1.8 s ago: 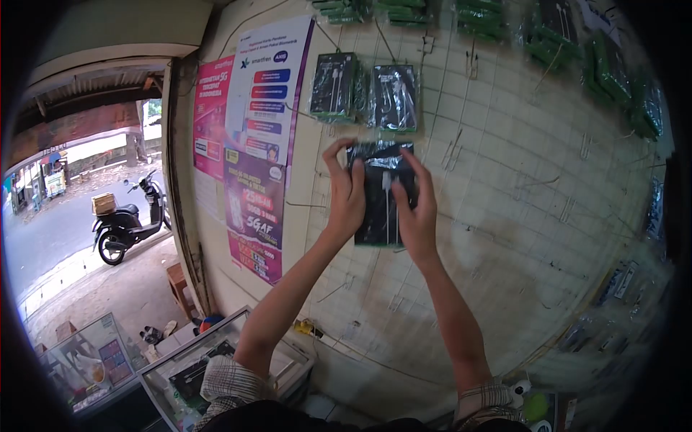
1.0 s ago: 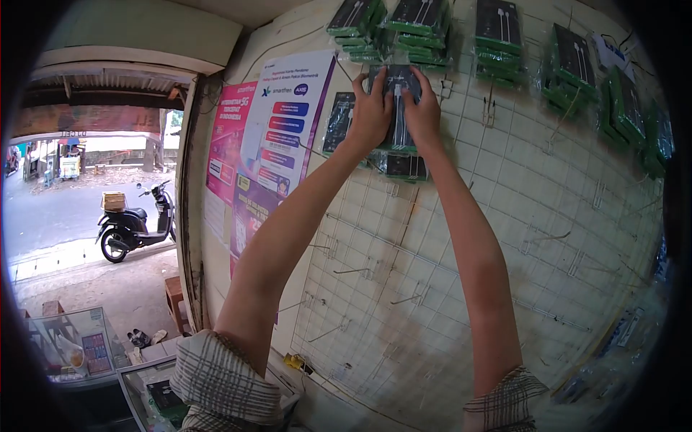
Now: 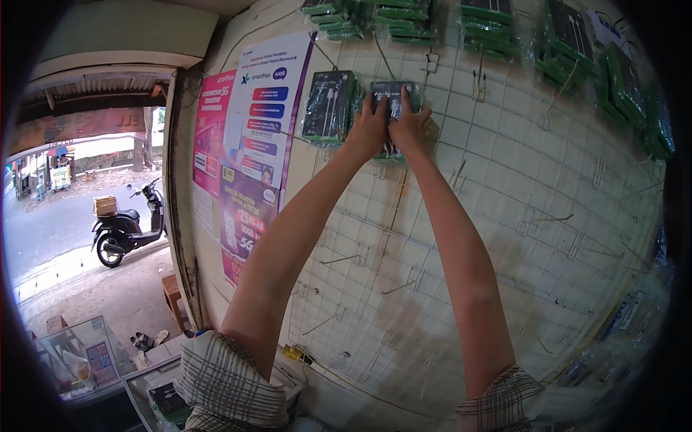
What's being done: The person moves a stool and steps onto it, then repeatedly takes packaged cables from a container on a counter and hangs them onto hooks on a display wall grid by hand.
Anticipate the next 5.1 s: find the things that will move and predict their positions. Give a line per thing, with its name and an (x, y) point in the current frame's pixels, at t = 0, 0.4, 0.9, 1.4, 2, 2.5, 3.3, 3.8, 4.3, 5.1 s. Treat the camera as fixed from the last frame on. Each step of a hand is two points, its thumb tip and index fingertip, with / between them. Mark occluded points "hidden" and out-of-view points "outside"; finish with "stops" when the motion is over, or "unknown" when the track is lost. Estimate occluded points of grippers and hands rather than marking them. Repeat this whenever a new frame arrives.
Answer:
black and green cable package: (391, 117) (380, 129) (380, 129) (380, 129) (380, 129) (380, 129) (380, 129) (380, 129) hidden hidden
black and green cable package: hidden hidden (202, 380) (216, 384) (231, 377) (265, 330) (372, 144) (372, 78) (391, 113) (391, 115)
left hand: (382, 129)/(384, 98) (302, 191)/(306, 158) (169, 370)/(169, 365) (229, 408)/(217, 402) (246, 409)/(233, 401) (260, 329)/(228, 304) (356, 145)/(334, 113) (361, 84)/(347, 56) (384, 131)/(376, 99) (239, 307)/(234, 283)
right hand: (392, 118)/(401, 89) (334, 190)/(346, 157) (243, 354)/(239, 351) (235, 393)/(238, 383) (254, 390)/(252, 379) (289, 353)/(291, 333) (383, 158)/(411, 118) (381, 76)/(397, 49) (394, 121)/(408, 92) (275, 334)/(270, 315)

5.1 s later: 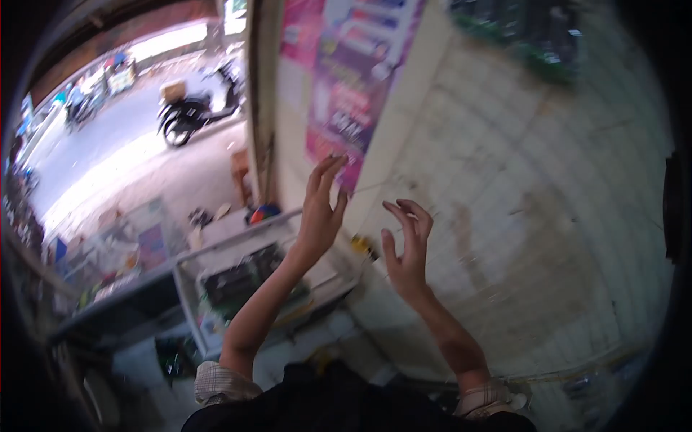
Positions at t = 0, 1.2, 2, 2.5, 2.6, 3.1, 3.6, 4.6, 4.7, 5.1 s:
black and green cable package: (267, 267) (283, 276) (368, 216) (451, 158) (474, 135) outside outside (550, 18) stops
left hand: (344, 189)/(347, 158) (287, 303)/(277, 296) (358, 196)/(315, 147) (430, 176)/(400, 121) (453, 156)/(422, 96) outside outside (484, 123)/(508, 99) (405, 196)/(428, 181) (260, 377)/(261, 372)
right hand: (387, 232)/(388, 206) (300, 285)/(305, 276) (388, 249)/(393, 218) (466, 216)/(508, 175) (510, 195)/(566, 155) unknown

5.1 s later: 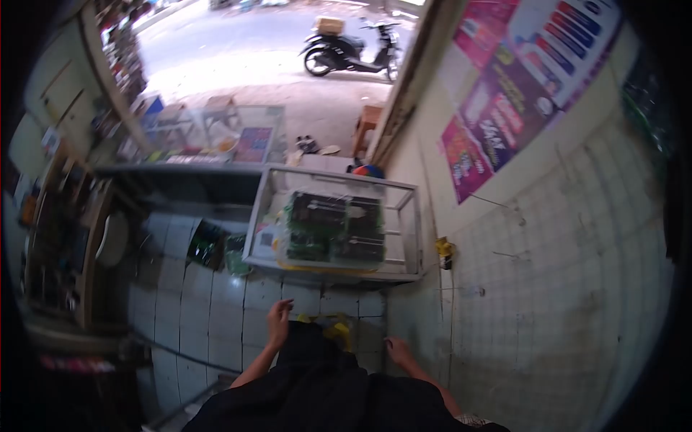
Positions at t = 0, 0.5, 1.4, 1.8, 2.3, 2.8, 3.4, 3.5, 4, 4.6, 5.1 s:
black and green cable package: (319, 210) (319, 210) (331, 212) (443, 217) (613, 300) hidden hidden hidden hidden hidden hidden
left hand: (287, 306)/(291, 301) (272, 291)/(271, 282) (313, 231)/(291, 219) (420, 218)/(407, 176) (609, 270)/(631, 208) unknown
right hand: (387, 342)/(385, 339) (369, 260)/(367, 254) (352, 226)/(365, 218) (482, 251)/(530, 245) (610, 308)/(644, 283) unknown

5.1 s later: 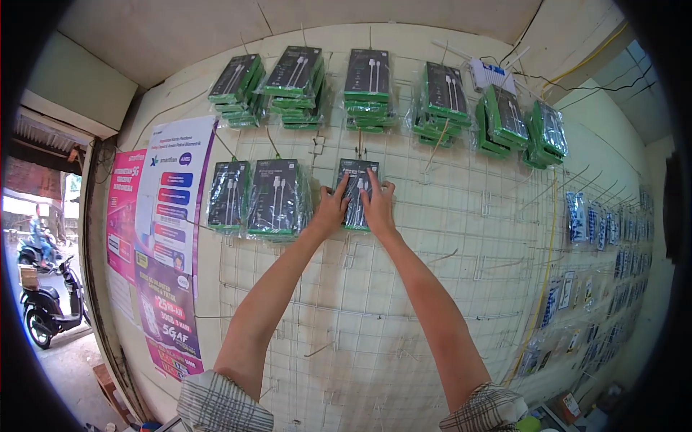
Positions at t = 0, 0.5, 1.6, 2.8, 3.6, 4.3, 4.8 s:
black and green cable package: hidden hidden hidden outside (356, 338) (370, 226) (362, 172)
left hand: (347, 199)/(347, 173) (346, 212)/(347, 180) outside outside (345, 326)/(324, 310) (354, 232)/(339, 192) (347, 168)/(339, 137)
right hand: (363, 191)/(371, 168) (362, 207)/(369, 178) outside outside (363, 348)/(387, 308) (387, 219)/(409, 187) (364, 166)/(381, 141)

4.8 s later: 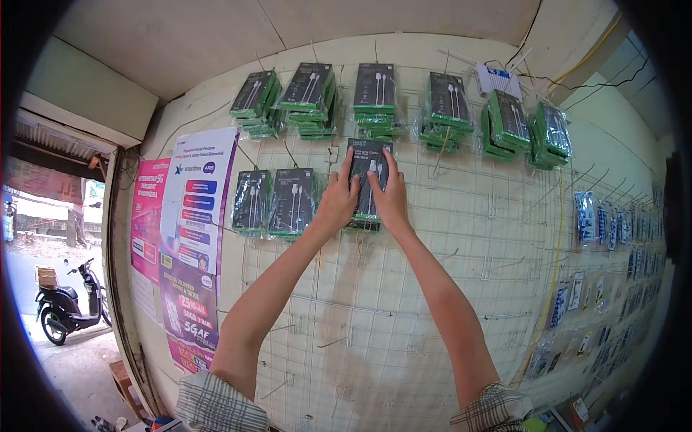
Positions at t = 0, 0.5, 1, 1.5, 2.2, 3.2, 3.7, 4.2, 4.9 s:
black and green cable package: (370, 179) (369, 190) (370, 197) (371, 201) (371, 201) (371, 201) (371, 201) hidden hidden
black and green cable package: hidden hidden hidden outside outside (214, 415) (324, 357) (373, 203) (370, 183)
left hand: (356, 176)/(348, 149) (357, 188)/(349, 164) (354, 222)/(355, 195) (262, 381)/(268, 375) unknown
right hand: (371, 173)/(386, 150) (369, 183)/(383, 160) (372, 216)/(381, 189) (316, 428)/(308, 428) outside (237, 402)/(241, 367) (330, 347)/(354, 313) (383, 184)/(394, 162) (375, 163)/(381, 146)

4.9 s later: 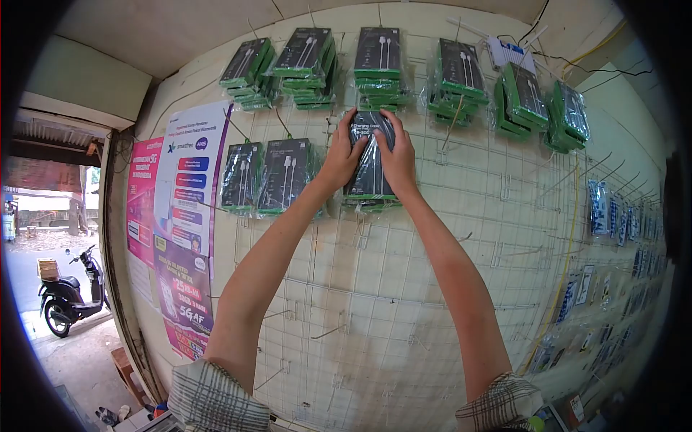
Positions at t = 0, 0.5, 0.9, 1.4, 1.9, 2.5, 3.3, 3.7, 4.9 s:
black and green cable package: (372, 156) (371, 163) stops
black and green cable package: outside outside outside outside outside outside outside outside (456, 280)
left hand: (365, 138)/(352, 110) (368, 146)/(354, 121) (367, 172)/(358, 142) (245, 364)/(253, 350) unknown
right hand: (378, 132)/(385, 113) (374, 139)/(382, 121) (371, 163)/(384, 138) (346, 405)/(336, 396) outside outside outside outside/(182, 429) (465, 290)/(489, 251)

